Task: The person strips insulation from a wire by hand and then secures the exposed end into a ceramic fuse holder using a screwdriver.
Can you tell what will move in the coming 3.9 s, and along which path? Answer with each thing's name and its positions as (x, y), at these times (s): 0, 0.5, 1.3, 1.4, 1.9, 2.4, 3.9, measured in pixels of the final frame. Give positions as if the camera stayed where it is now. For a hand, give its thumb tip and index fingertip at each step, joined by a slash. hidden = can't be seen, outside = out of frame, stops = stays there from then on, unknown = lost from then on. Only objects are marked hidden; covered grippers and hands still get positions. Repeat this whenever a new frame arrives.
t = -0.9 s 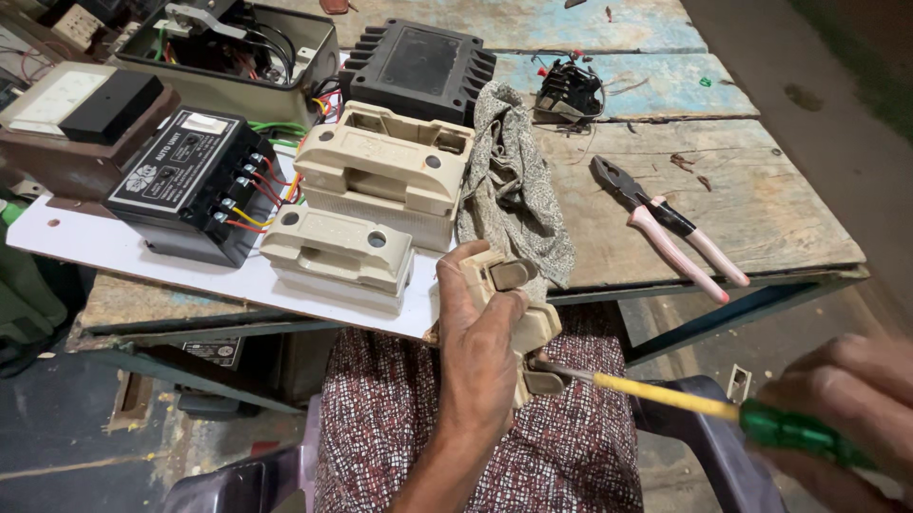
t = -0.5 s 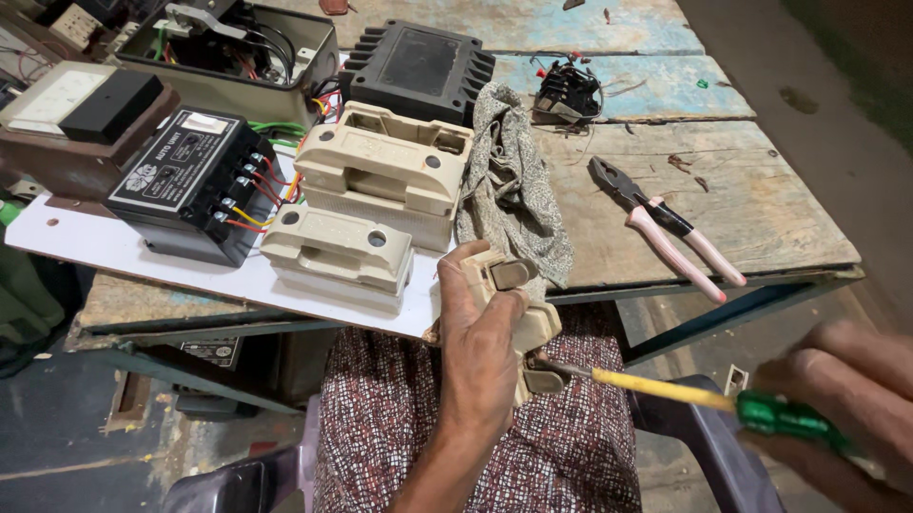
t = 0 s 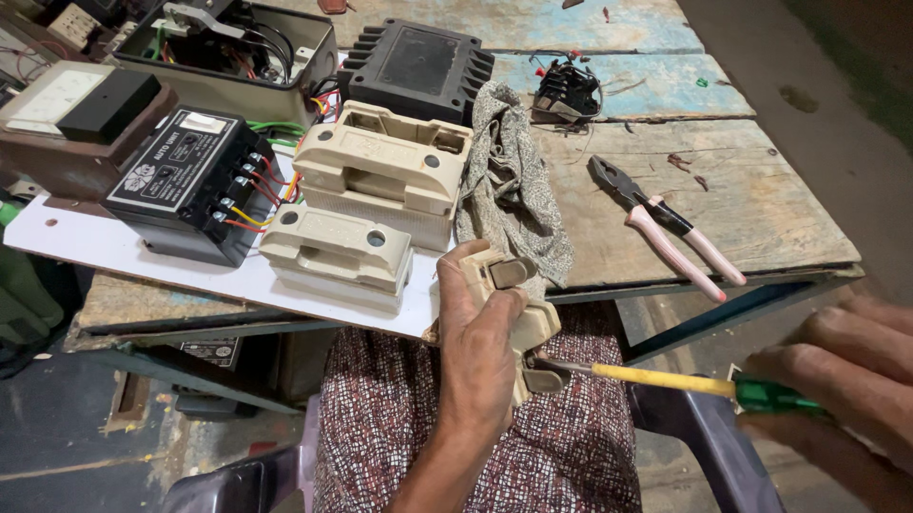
left hand: (512, 292)/(482, 241) (510, 289)/(483, 240) (511, 293)/(486, 240) (513, 293)/(487, 241) (512, 291)/(487, 241) (518, 290)/(492, 242) (529, 291)/(505, 240)
right hand: (753, 432)/(740, 383) (747, 428)/(748, 385) (752, 426)/(741, 377) (740, 428)/(734, 374) (747, 437)/(744, 390) (738, 412)/(722, 382) (727, 416)/(773, 393)

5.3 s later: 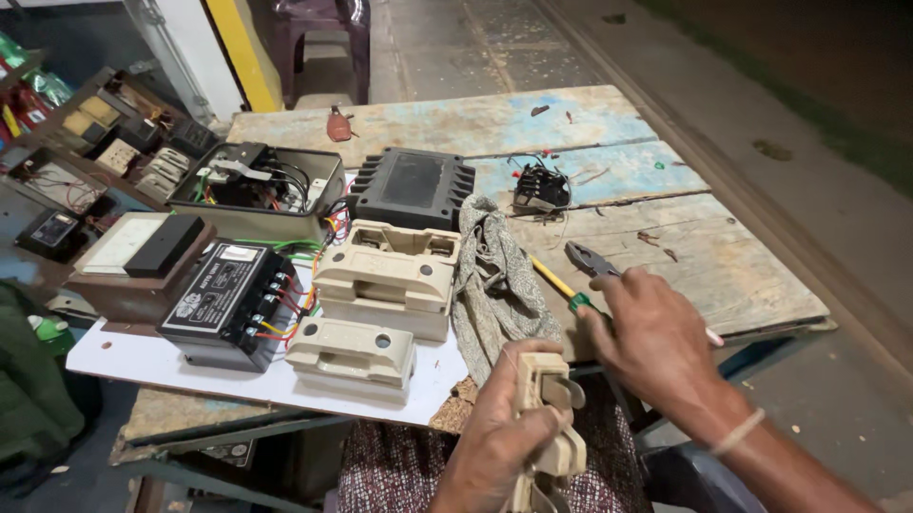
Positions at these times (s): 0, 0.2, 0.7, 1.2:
cream ceramic fuse holder: (546, 430) (557, 415) (532, 389) (536, 378)
green and yellow screwdriver: (568, 292) (576, 252) stops
left hand: (560, 412)/(561, 351) (571, 421)/(560, 352) (529, 351)/(522, 319) (542, 361)/(510, 305)
right hand: (584, 313)/(599, 291) (550, 336)/(539, 336) (588, 250)/(574, 271) (618, 243)/(595, 265)

